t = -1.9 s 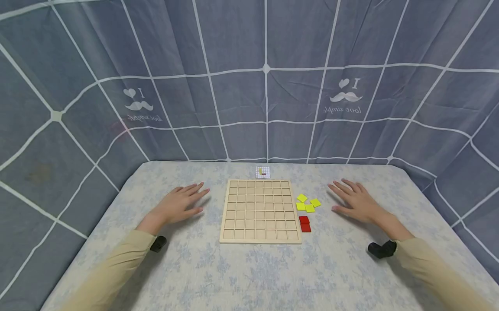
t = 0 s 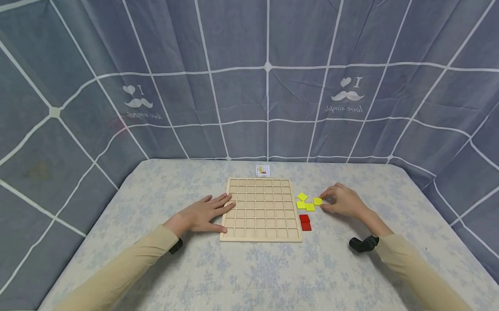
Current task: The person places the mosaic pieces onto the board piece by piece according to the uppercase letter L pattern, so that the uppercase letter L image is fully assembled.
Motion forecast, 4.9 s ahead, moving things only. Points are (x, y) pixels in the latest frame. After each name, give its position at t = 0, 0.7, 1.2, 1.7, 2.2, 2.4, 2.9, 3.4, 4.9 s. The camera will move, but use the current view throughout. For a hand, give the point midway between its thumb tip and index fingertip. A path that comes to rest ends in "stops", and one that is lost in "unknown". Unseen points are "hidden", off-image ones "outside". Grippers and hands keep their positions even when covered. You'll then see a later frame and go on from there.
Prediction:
yellow square tile: (317, 201) (303, 192) (280, 185) (258, 186) (251, 188) stops
right hand: (319, 204) (304, 194) (280, 188) (258, 188) (250, 191) (250, 191) (250, 190) (265, 183) (311, 210)

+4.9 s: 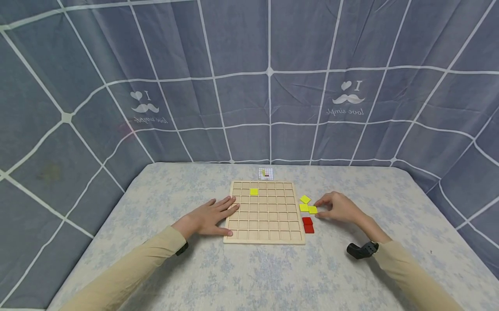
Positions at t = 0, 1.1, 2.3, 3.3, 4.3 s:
yellow square tile: (313, 210) (308, 203) (262, 196) (254, 198) (254, 199)
right hand: (313, 212) (308, 206) (261, 198) (253, 200) (268, 190)

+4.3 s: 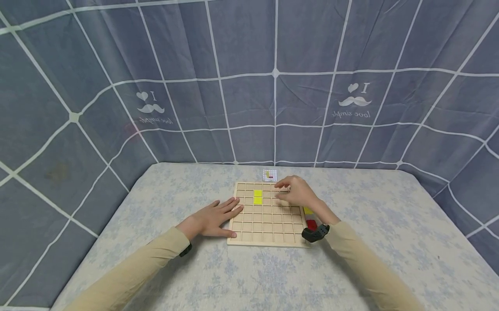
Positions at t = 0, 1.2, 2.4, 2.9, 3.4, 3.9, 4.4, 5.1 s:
yellow square tile: hidden (310, 202) (314, 203) (306, 203) (285, 203) (264, 205) (257, 208) (257, 209)
right hand: (272, 192) (309, 202) (315, 205) (306, 205) (285, 206) (264, 207) (257, 209) (256, 210)

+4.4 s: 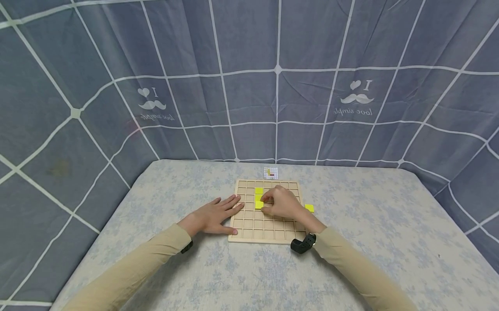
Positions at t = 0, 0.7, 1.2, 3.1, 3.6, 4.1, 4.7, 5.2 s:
yellow square tile: (310, 207) (310, 207) (310, 207) (310, 206) (311, 204) (303, 203) (280, 206) (264, 211)
right hand: (259, 206) (258, 207) (261, 203) (311, 210) (312, 207) (304, 206) (281, 209) (265, 213)

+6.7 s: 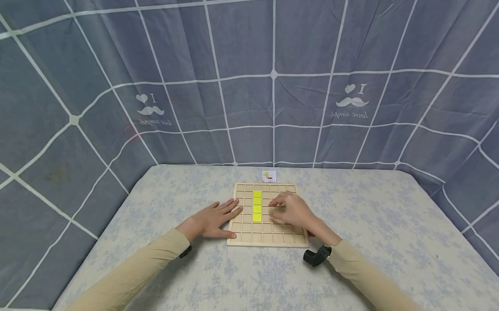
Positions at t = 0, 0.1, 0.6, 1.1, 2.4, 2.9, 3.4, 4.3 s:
red square tile: (311, 223) (311, 223) (311, 223) (311, 223) (312, 222) (300, 215) (282, 213) (266, 216)
right hand: (267, 211) (271, 210) (292, 207) (308, 214) (313, 224) (300, 218) (281, 217) (266, 218)

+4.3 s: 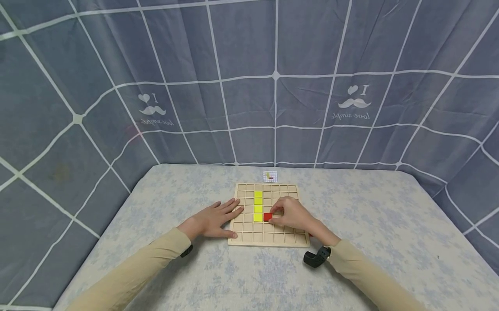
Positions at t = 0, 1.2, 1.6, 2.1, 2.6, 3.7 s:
red square tile: (314, 232) (314, 232) (314, 232) (314, 232) (314, 232) (301, 213)
right hand: (267, 219) (282, 214) (297, 213) (311, 226) (313, 234) (300, 215)

